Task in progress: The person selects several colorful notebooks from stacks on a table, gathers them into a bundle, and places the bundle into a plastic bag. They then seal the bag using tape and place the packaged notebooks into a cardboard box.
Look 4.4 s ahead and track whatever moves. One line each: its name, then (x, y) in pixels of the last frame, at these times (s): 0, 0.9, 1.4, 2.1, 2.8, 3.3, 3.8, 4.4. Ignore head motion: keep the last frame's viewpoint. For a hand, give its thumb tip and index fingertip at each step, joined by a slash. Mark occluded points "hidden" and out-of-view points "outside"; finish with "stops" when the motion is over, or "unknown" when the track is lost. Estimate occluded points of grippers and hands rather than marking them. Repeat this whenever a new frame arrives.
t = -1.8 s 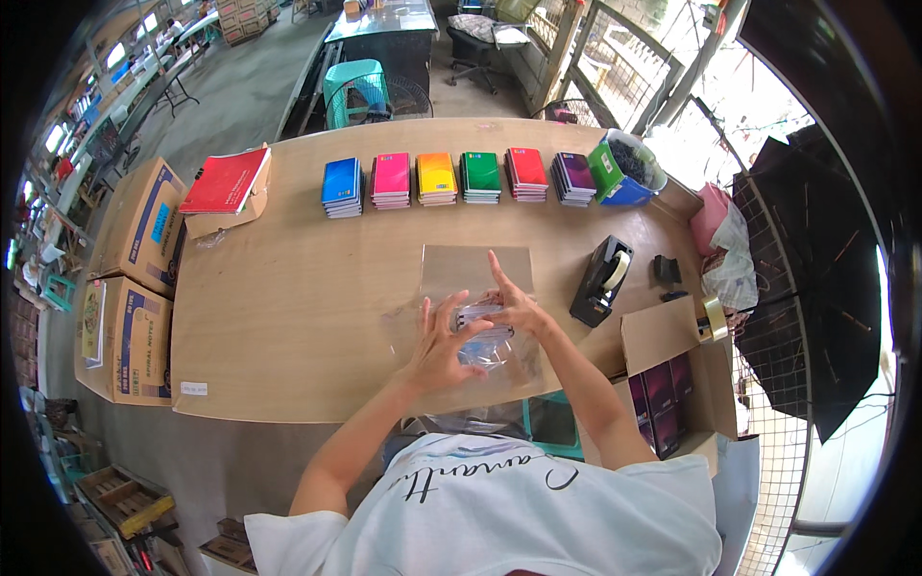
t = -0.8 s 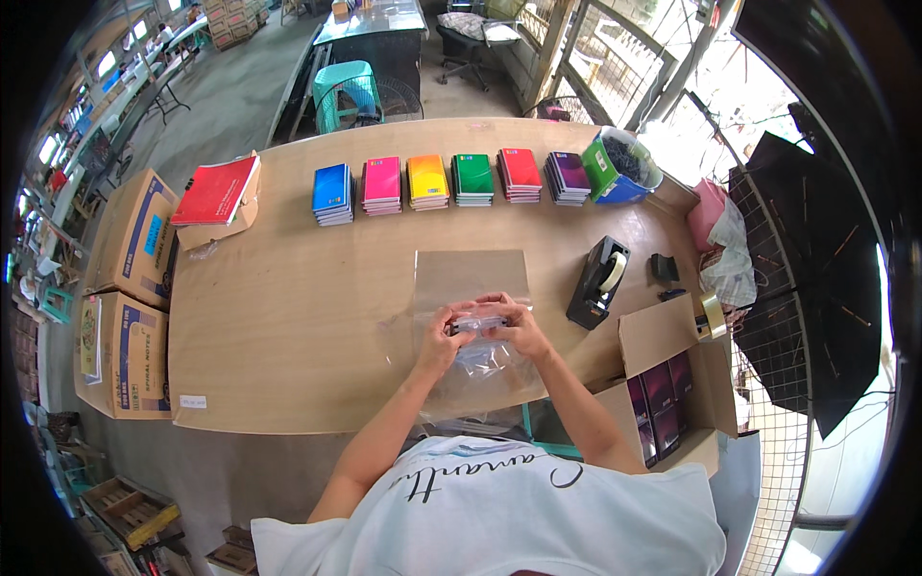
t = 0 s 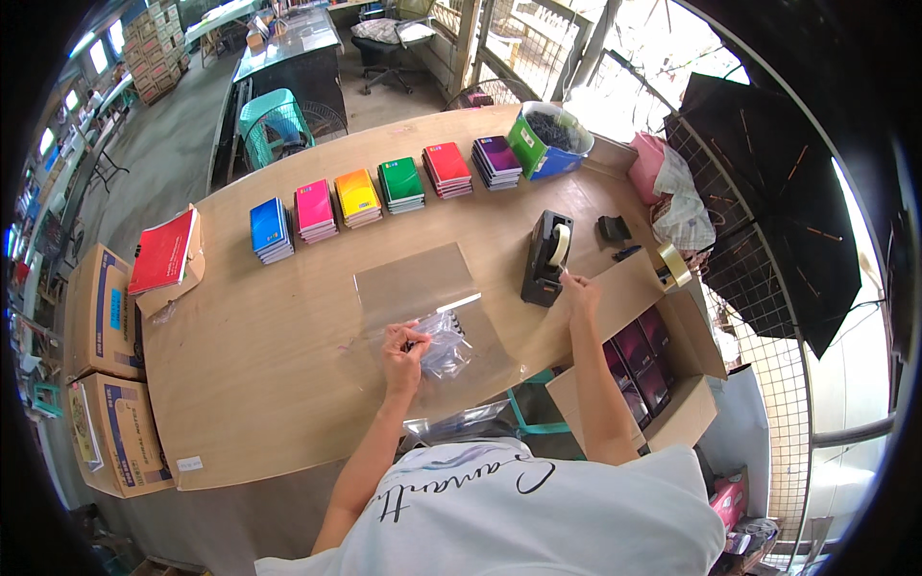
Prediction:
piece of clear tape: (563, 269) (449, 346) hidden hidden hidden hidden hidden hidden
left hand: (427, 342)/(425, 340) (434, 343)/(414, 299) (437, 362)/(408, 312) (434, 363)/(407, 314) (426, 378)/(428, 350) (433, 371)/(434, 339) (439, 344)/(418, 324) (437, 335)/(406, 306)
right hand: (560, 276)/(559, 283) (448, 350)/(457, 361) (452, 353)/(453, 304) (457, 369)/(450, 309) (467, 328)/(457, 324) (438, 335)/(416, 283) (439, 327)/(422, 273) (435, 313)/(430, 278)

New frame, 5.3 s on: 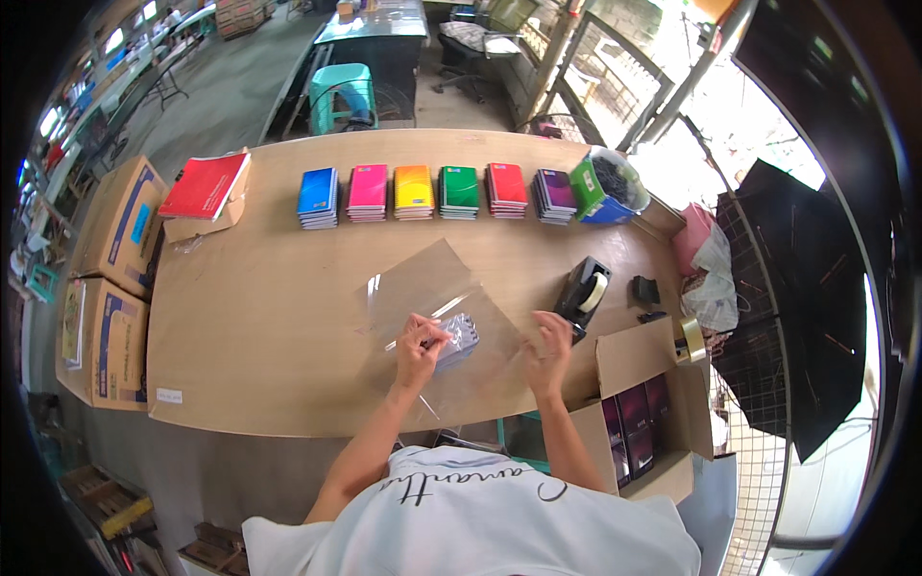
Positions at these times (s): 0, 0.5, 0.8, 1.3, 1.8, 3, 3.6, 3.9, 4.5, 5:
notebook bundle in clear plastic: (454, 338) (462, 349) (466, 350) (464, 358) (458, 347) hidden hidden hidden hidden hidden
stack of clear plastic sheets: (436, 310) (436, 310) (436, 310) (436, 310) (436, 310) (471, 344) (458, 340) (445, 337) (420, 318) (420, 318)
piece of clear tape: hidden (588, 311) (516, 345) (466, 361) hidden hidden hidden hidden hidden hidden
left hand: (443, 337)/(442, 335) (451, 352)/(455, 351) (455, 351)/(460, 351) (459, 365)/(464, 342) (450, 366)/(457, 318) (429, 428)/(429, 385) (422, 433)/(436, 392) (409, 433)/(429, 397) (312, 205)/(291, 196) (305, 200)/(278, 196)
right hand: (531, 335)/(543, 317) (590, 311)/(585, 319) (523, 344)/(518, 350) (470, 359)/(476, 376) (459, 363)/(468, 373) (665, 438)/(678, 426) (484, 429)/(472, 391) (514, 441)/(494, 423) (351, 198)/(360, 201) (317, 185)/(330, 184)

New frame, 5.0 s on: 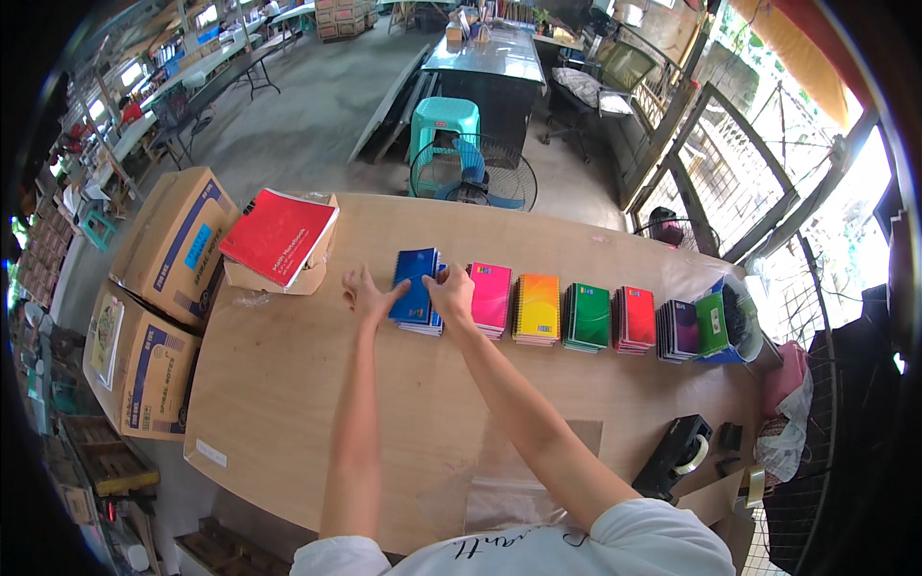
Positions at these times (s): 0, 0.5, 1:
blue spiral notebooks: (413, 285) (447, 348) (467, 379)
pink spiral notebook: (490, 294) (496, 296) (472, 341)
left hand: (416, 285)/(383, 268) (436, 338)/(438, 329) (439, 341)/(466, 334)
right hand: (436, 278)/(451, 278) (501, 300)/(528, 290) (508, 318)/(521, 305)

